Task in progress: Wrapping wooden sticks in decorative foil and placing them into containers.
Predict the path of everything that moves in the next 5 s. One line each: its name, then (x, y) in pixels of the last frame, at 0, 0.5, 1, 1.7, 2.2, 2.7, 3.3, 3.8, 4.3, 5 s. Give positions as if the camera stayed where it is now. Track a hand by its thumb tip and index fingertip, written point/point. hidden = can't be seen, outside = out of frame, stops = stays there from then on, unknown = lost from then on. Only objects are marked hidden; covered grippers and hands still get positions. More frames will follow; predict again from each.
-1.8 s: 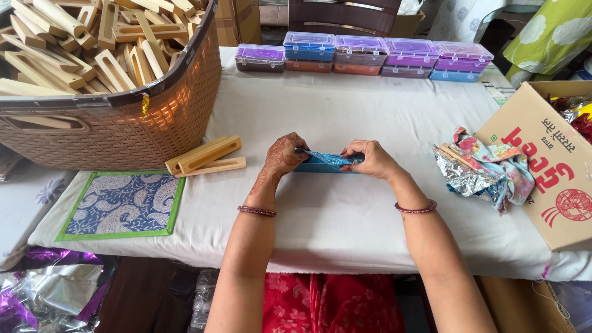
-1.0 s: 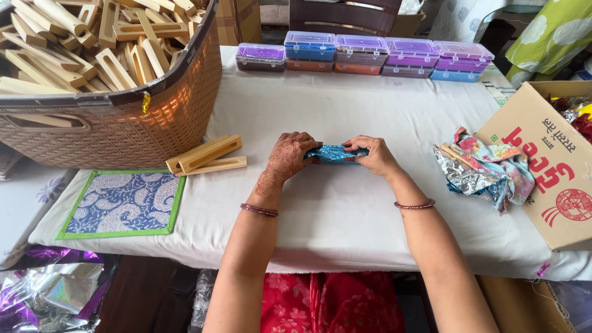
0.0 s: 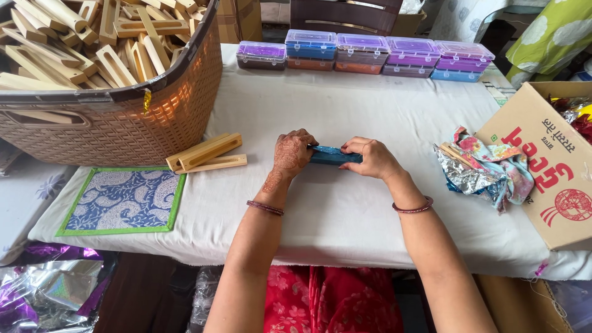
blue foil-wrapped sticks: (330, 155) (327, 153) (337, 152) (343, 155) (348, 156) (343, 152) (339, 152) (341, 133) (372, 104) (362, 108)
clear plastic box: hidden hidden hidden hidden outside outside (351, 118) (350, 126) stops
left hand: (315, 150)/(316, 145) (312, 157)/(310, 148) (330, 166)/(338, 137) (325, 157)/(330, 150) (328, 161)/(331, 151) (322, 155)/(329, 146) (322, 156)/(326, 141) (331, 142)/(333, 123) (335, 152)/(331, 133) (330, 111)/(327, 104)
right hand: (343, 163)/(343, 153) (345, 158)/(342, 147) (349, 150)/(344, 144) outside outside outside (331, 129)/(317, 118) (348, 138)/(341, 122) (391, 119)/(395, 102) (383, 121)/(386, 104)

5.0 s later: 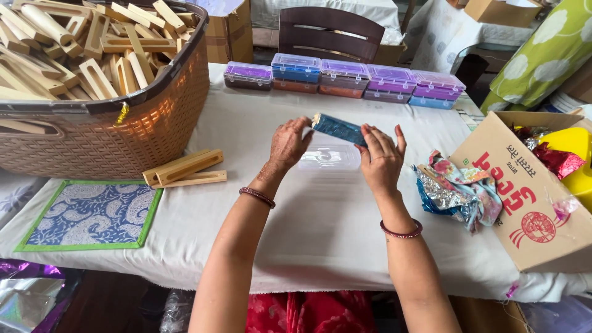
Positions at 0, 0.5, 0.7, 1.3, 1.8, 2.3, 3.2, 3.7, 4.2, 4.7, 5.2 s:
blue foil-wrapped sticks: (341, 130) (327, 143) (327, 140) (323, 144) (320, 146) (324, 146) (384, 127) stops
clear plastic box: (331, 153) (319, 148) (320, 146) (325, 146) (326, 147) (321, 154) (382, 131) stops
left hand: (312, 133)/(309, 126) (296, 148)/(294, 123) (292, 152)/(293, 125) (292, 152)/(294, 125) (290, 156)/(298, 144) (285, 142)/(286, 138) (271, 144)/(272, 137) (214, 131)/(211, 118) (130, 87)/(127, 92) (126, 100)/(123, 90) (121, 109)/(147, 83)
right hand: (361, 143)/(363, 127) (339, 151)/(340, 136) (336, 150)/(338, 134) (327, 153)/(326, 138) (330, 149)/(324, 137) (309, 167)/(316, 155) (346, 152)/(343, 150) (349, 155)/(344, 152) (354, 156)/(350, 153) (353, 155)/(346, 152) (344, 155)/(343, 150)

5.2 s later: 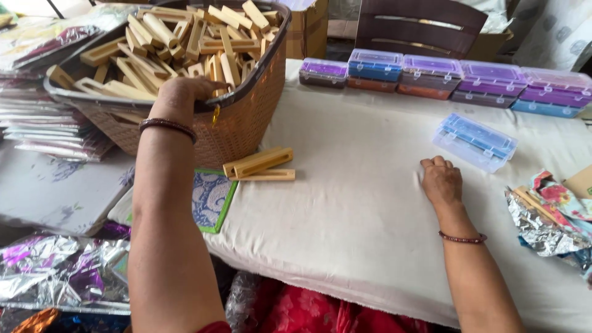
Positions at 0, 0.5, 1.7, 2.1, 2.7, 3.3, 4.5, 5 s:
floral cloth: (561, 202) (561, 202) (561, 202) (561, 202) (561, 202) (561, 202) (416, 212) (448, 205)
slotted wooden stick: (265, 175) (265, 175) (265, 175) (265, 175) (265, 175) (265, 175) (275, 183) (326, 153)
bunch of slotted wooden sticks: hidden (214, 39) (242, 38) (336, 44) (303, 143) stops
left hand: (207, 111)/(231, 86) (215, 46)/(218, 46) (243, 48)/(231, 20) (335, 84)/(367, 65) (304, 151)/(299, 123) (356, 169)/(366, 160) (282, 173)/(290, 164) (325, 152)/(326, 146)
right hand: (424, 170)/(424, 164) (424, 167)/(420, 160) (422, 166)/(420, 160) (422, 166)/(420, 161) (421, 172)/(419, 166) (432, 169)/(435, 167) (387, 180)/(383, 173) (423, 181)/(414, 167)

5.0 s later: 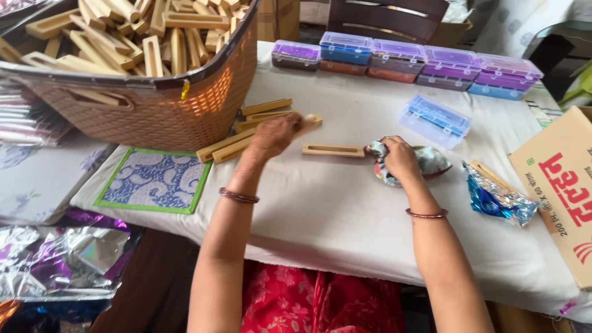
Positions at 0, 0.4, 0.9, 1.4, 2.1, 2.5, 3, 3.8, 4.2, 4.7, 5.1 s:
floral cloth: (407, 161) (402, 159) (375, 133) (364, 153) (352, 150) (375, 136) (355, 143) (356, 140) (380, 126) (358, 136) (363, 137)
slotted wooden stick: (301, 127) (344, 142) (347, 148) (341, 149) (335, 149) (352, 151) (347, 150) (340, 149) (352, 146) (344, 149) (348, 150)
slotted wooden stick: (333, 150) (333, 150) (349, 151) (342, 152) (348, 153) (352, 153) hidden hidden (352, 150) (343, 142) (346, 143)
left hand: (300, 125)/(301, 120) (346, 134)/(340, 131) (335, 159)/(343, 148) (332, 158)/(338, 135) (332, 160)/(333, 118) (334, 159)/(343, 115) (337, 152)/(336, 113) (337, 155)/(335, 116) (341, 156)/(339, 119) (337, 156)/(333, 118) (340, 156)/(340, 125)
right hand: (388, 151)/(380, 140) (388, 150)/(391, 142) (376, 141)/(369, 126) (371, 149)/(374, 137) (358, 153)/(360, 139) (376, 135)/(377, 124) (353, 141)/(361, 135) (352, 142)/(354, 135) (378, 133)/(378, 120) (357, 138)/(361, 133) (365, 136)/(372, 132)

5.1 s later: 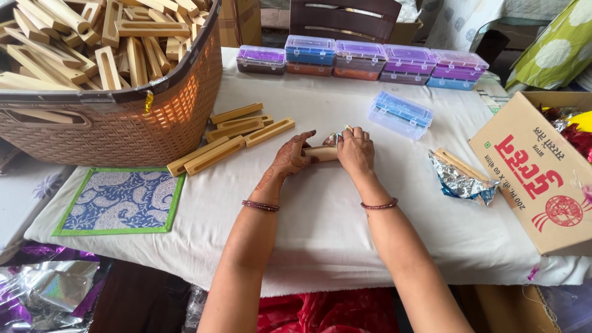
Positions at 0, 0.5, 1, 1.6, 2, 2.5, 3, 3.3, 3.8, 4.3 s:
floral cloth: (337, 139) (310, 143) (349, 134) (347, 146) (333, 123) (353, 119) (346, 122) (328, 139) (319, 138) (344, 143)
slotted wooden stick: (324, 154) (344, 152) (326, 150) (326, 151) (321, 141) (323, 140) (326, 138) (314, 148) (319, 148) (324, 147)
slotted wooden stick: (322, 148) (346, 145) (326, 145) (325, 146) (319, 130) (323, 124) (328, 118) (327, 123) (325, 133) (323, 142)
left hand: (317, 161)/(313, 129) (308, 157)/(298, 113) (310, 162)/(305, 112) (307, 161)/(313, 127) (313, 140)/(315, 126) (317, 138)/(331, 142) (323, 148)/(321, 128) (307, 155)/(313, 122) (314, 158)/(307, 109) (313, 158)/(305, 110)
right hand: (339, 138)/(345, 133) (310, 144)/(309, 134) (353, 131)/(352, 119) (348, 135)/(353, 131) (340, 128)/(337, 109) (323, 140)/(335, 111) (348, 126)/(345, 110) (326, 138)/(330, 130) (325, 134)/(320, 122) (344, 131)/(349, 130)

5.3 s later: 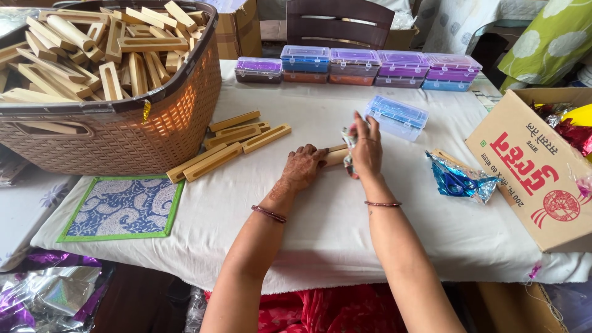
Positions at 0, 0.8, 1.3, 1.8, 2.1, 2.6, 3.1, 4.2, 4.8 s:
floral cloth: (352, 146) (350, 152) (356, 149) (313, 124) (330, 129) (328, 131) (340, 146) (311, 148) (344, 147)
slotted wooden stick: (336, 157) (332, 161) (323, 158) (325, 118) (319, 129) (311, 146) (322, 156) (318, 114) (315, 138)
slotted wooden stick: (335, 148) hidden hidden hidden hidden hidden (320, 164) hidden (323, 163)
left hand: (324, 161)/(326, 149) (321, 172)/(326, 130) (313, 168)/(316, 134) (299, 135)/(313, 132) (316, 137)/(325, 148) (303, 132)/(316, 136) (329, 159)/(322, 152) (300, 124)/(315, 122) (313, 146)/(311, 137)
right hand: (351, 137)/(354, 116) (351, 143)/(350, 133) (339, 142)/(346, 140) (303, 152)/(299, 139) (317, 143)/(322, 121) (328, 138)/(329, 119) (341, 134)/(345, 127) (316, 146)/(315, 134) (347, 132)/(351, 127)

